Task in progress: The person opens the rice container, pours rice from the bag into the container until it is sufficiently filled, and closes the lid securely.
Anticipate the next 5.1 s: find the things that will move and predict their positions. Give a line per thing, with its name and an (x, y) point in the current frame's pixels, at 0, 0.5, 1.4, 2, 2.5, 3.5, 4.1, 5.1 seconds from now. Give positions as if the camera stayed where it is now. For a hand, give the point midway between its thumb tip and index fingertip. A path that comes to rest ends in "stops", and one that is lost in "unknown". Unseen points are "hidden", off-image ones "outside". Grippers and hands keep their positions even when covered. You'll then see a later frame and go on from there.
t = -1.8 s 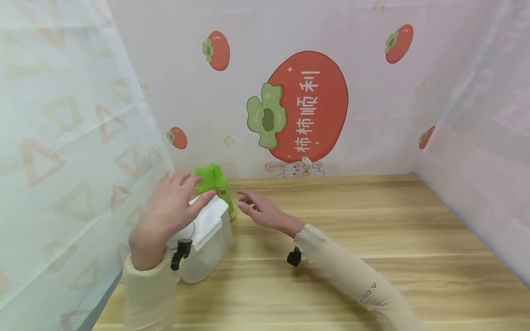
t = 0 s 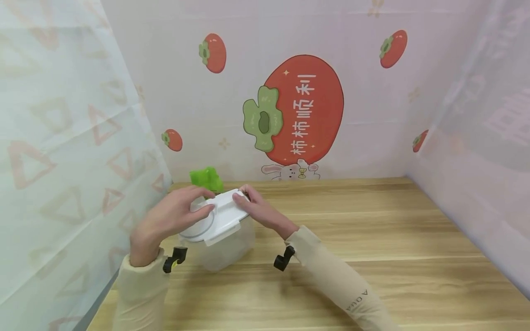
clear plastic rice container: (224, 246) (246, 238) (284, 222) (299, 221) stops
white latching lid with measuring cup: (215, 217) (237, 210) (278, 195) (297, 194) stops
left hand: (212, 205) (234, 194) (276, 176) (296, 177) (299, 175) (280, 178) (276, 194) (275, 197)
right hand: (235, 198) (261, 190) (303, 180) (322, 179) (329, 180) stops

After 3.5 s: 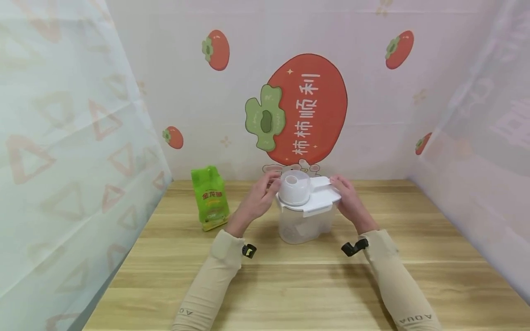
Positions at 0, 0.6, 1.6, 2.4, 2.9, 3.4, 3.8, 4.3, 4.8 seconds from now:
left hand: (282, 179) (277, 195) (276, 198) (274, 190) (269, 190) (280, 210) (290, 217) (291, 213) (289, 206)
right hand: (331, 181) (331, 181) (330, 181) (330, 181) (328, 183) (327, 184) (324, 186) stops

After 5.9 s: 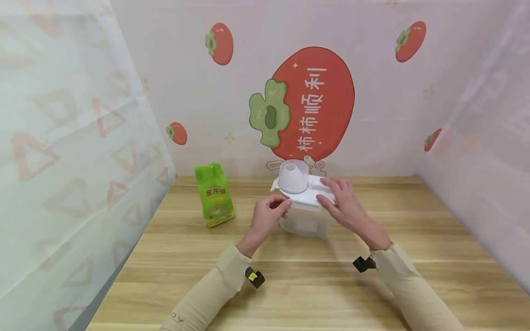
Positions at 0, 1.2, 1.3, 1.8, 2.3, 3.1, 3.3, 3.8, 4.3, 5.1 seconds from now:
left hand: (291, 203) (286, 202) (285, 201) (280, 194) (275, 190) (286, 195) (291, 197) (287, 189) stops
right hand: (321, 191) (317, 193) (317, 193) (316, 194) (317, 197) (331, 202) (327, 206) (325, 205) (321, 208) (320, 207)

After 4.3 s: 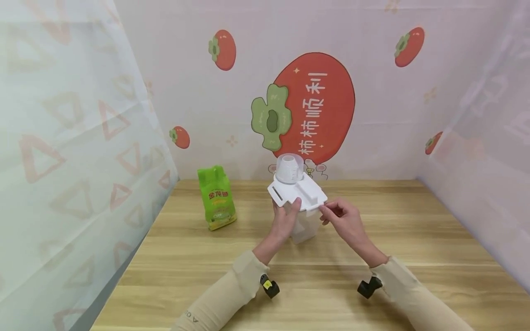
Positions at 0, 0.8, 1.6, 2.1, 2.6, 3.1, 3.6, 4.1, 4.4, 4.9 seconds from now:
clear plastic rice container: (301, 220) (301, 220) (302, 222) (301, 226) (302, 230) (301, 232) (299, 232) (299, 229) stops
white latching lid with measuring cup: (297, 188) (297, 189) (298, 189) (299, 191) (301, 195) stops
left hand: (287, 194) (290, 194) (289, 192) (292, 196) (289, 198) (290, 200) (286, 196) (280, 191) (277, 192) (291, 212)
right hand: (322, 210) (322, 209) (323, 208) (332, 198) (329, 190) (331, 190) (330, 193) (330, 198) stops

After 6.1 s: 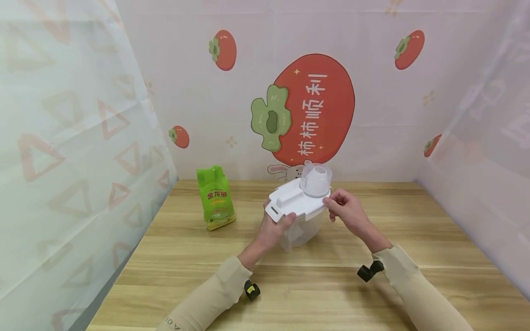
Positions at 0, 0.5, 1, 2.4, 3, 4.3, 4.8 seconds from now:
white latching lid with measuring cup: (301, 196) (300, 196) (300, 197) (303, 197) (307, 202) (327, 191) (341, 187)
left hand: (290, 204) (290, 204) (290, 204) (292, 212) stops
right hand: (328, 203) (328, 204) (328, 202) (319, 175) (319, 185) (343, 170) (359, 167)

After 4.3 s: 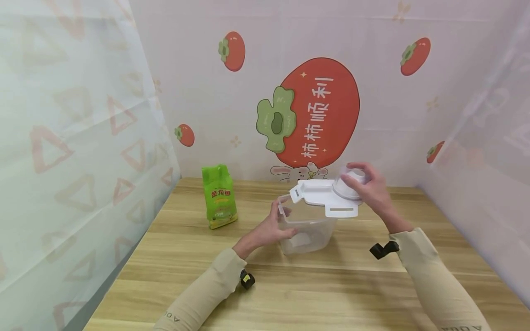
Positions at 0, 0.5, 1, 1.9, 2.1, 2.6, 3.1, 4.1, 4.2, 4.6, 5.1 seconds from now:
white latching lid with measuring cup: (331, 193) (345, 189) (359, 191) (378, 197) (383, 198) (388, 203) (390, 208) (392, 212) stops
left hand: (293, 215) (293, 216) (293, 216) (293, 217) (293, 217) (293, 218) (293, 218) (292, 218) (292, 218) (290, 218) (277, 215)
right hand: (347, 172) (363, 170) (377, 173) (397, 184) (401, 186) (405, 192) (410, 197) (406, 202) (405, 201) (397, 197) (368, 194)

